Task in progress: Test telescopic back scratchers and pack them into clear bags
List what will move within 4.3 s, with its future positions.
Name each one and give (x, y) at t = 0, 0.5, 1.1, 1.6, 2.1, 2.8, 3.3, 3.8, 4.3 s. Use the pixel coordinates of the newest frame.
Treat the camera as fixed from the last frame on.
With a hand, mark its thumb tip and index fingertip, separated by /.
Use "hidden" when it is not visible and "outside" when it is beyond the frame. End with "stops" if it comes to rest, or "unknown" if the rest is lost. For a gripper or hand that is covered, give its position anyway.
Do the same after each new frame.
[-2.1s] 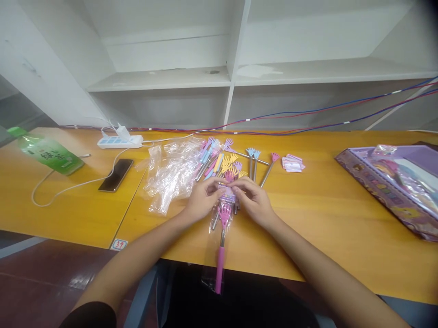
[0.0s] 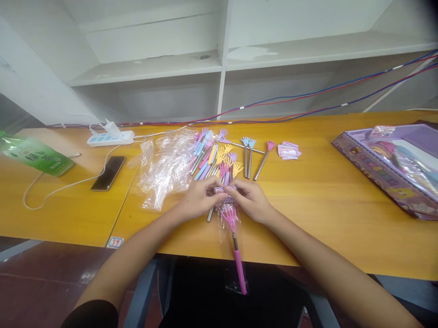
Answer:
pink back scratcher in clear bag: (234, 237) (223, 216) (411, 160) outside hidden hidden hidden hidden hidden
yellow telescopic back scratcher: (235, 175) (235, 175) (235, 175) (235, 175) (235, 175) (231, 179) (213, 176) (186, 164) (221, 171)
yellow handle sleeve: hidden (259, 191) (259, 191) (259, 191) (259, 191) (259, 191) (259, 191) (257, 195) (226, 184)
left hand: (228, 195)/(223, 194) (206, 169)/(206, 172) (214, 192)/(219, 187) (216, 195)/(221, 197) (215, 196)/(217, 199) (227, 198)/(224, 197) (225, 184)/(219, 191) (196, 164)/(205, 173) (222, 181)/(219, 199)
right hand: (225, 188)/(229, 197) (219, 201)/(223, 196) (400, 159)/(399, 164) (429, 141)/(421, 151) unknown

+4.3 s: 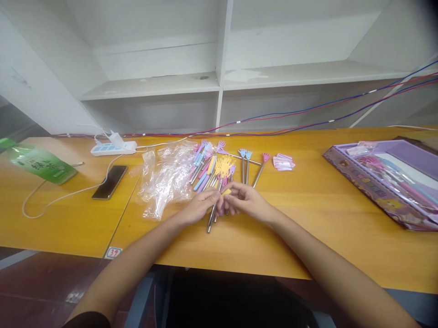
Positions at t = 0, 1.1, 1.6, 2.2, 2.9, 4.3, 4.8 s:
yellow telescopic back scratcher: (220, 182) (251, 195) (246, 192) (250, 189) (250, 184) (229, 191) (252, 207)
yellow handle sleeve: (225, 194) (206, 195) (206, 196) (207, 196) (205, 194) (189, 196) hidden
left hand: (222, 191)/(219, 209) (213, 190)/(220, 188) (218, 192)/(221, 192) (218, 196)/(220, 191) (216, 192)/(217, 190) (218, 198)/(214, 202) (166, 196)/(170, 199)
right hand: (224, 196)/(224, 197) (235, 187)/(243, 195) (235, 180)/(245, 194) (246, 178)/(254, 189) (257, 169)/(267, 183) (228, 196)/(232, 201) (326, 211)/(335, 219)

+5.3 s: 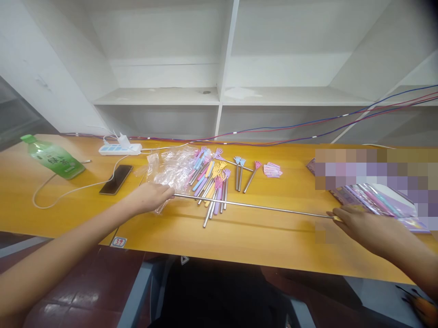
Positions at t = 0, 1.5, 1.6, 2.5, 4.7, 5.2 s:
yellow telescopic back scratcher: (253, 207) (238, 190) (246, 200) (229, 189) (227, 180) (230, 185)
yellow handle sleeve: hidden (142, 174) (141, 180) (191, 180) hidden (196, 181)
left hand: (167, 194)/(166, 197) (161, 178)/(163, 182) (157, 181)/(158, 185) (206, 186)/(208, 191) unknown

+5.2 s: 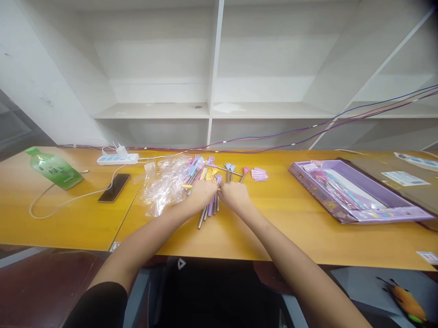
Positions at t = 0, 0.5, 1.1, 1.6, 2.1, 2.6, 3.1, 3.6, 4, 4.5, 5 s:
yellow telescopic back scratcher: (222, 190) (227, 187) (230, 198) (226, 191) (217, 187) (214, 195) (214, 190) (227, 186) (241, 195) (226, 208) (226, 208)
yellow handle sleeve: (192, 187) (134, 179) (135, 187) (147, 186) (190, 190) (202, 195) (200, 193) (214, 193) (242, 209) (230, 223) (228, 222)
clear plastic bag: hidden hidden hidden hidden hidden hidden hidden hidden (178, 181) (213, 174) (206, 177)
left hand: (209, 189)/(211, 194) (157, 184)/(160, 188) (151, 189)/(153, 193) (160, 187)/(162, 193) (208, 190)/(210, 191) (200, 197)/(200, 197) (199, 195)/(199, 195) (188, 182)/(188, 179) (184, 185)/(182, 175) (207, 198)/(209, 189) (208, 199)/(210, 194)
right hand: (219, 188)/(224, 190) (285, 193)/(286, 198) (297, 210)/(304, 210) (281, 198)/(285, 202) (218, 187)/(219, 187) (224, 193)/(223, 192) (225, 188)/(225, 180) (238, 174)/(236, 176) (238, 174)/(236, 180) (213, 194)/(215, 194) (213, 193)/(215, 196)

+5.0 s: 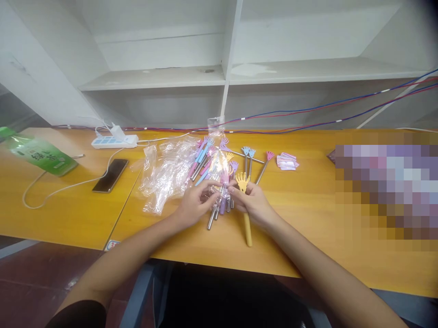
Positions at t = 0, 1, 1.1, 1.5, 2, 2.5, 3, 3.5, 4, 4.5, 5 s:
yellow telescopic back scratcher: (245, 209) (247, 213) (247, 212) (246, 212) (253, 181) (250, 182) (246, 187) (234, 192) (227, 195) (214, 178) (207, 180)
yellow handle sleeve: (248, 229) (250, 233) (251, 233) (253, 234) hidden hidden hidden hidden hidden (227, 187) (218, 190)
clear plastic bag: (218, 165) (219, 189) (221, 192) (213, 193) (200, 175) (198, 175) (199, 181) (202, 184) (203, 186) (192, 167) (199, 172)
left hand: (220, 195)/(222, 188) (218, 201)/(218, 178) (219, 204)/(218, 175) (220, 204)/(213, 182) (210, 184)/(200, 169) (209, 185)/(197, 168) (212, 190)/(202, 173) (217, 190)/(212, 181) (221, 194)/(216, 188) (201, 173)/(195, 169) (217, 189)/(211, 182)
right hand: (228, 188)/(229, 190) (231, 194)/(235, 199) unknown

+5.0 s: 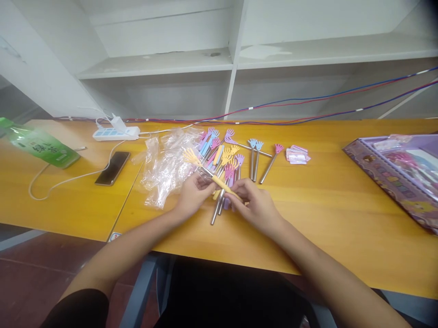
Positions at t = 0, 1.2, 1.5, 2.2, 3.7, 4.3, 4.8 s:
yellow telescopic back scratcher: (210, 174) (214, 164) (214, 173) (211, 167) (216, 174) (223, 175) (234, 220)
yellow handle sleeve: (222, 185) (223, 180) (223, 182) (215, 180) (222, 188) (226, 193) (237, 243)
clear plastic bag: (201, 166) (210, 161) (211, 171) (212, 169) (210, 158) (222, 169) (234, 213)
left hand: (220, 184)/(214, 176) (232, 209)/(231, 204) (235, 209)/(234, 201) (222, 183)/(222, 184) (233, 205)/(232, 194) (231, 200)/(233, 199) (223, 187)/(220, 173)
right hand: (226, 196)/(232, 193) (232, 197)/(234, 194) (233, 195)/(228, 189) (234, 197)/(223, 190) (228, 198)/(236, 197) (236, 186)/(242, 199) (227, 196)/(226, 194)

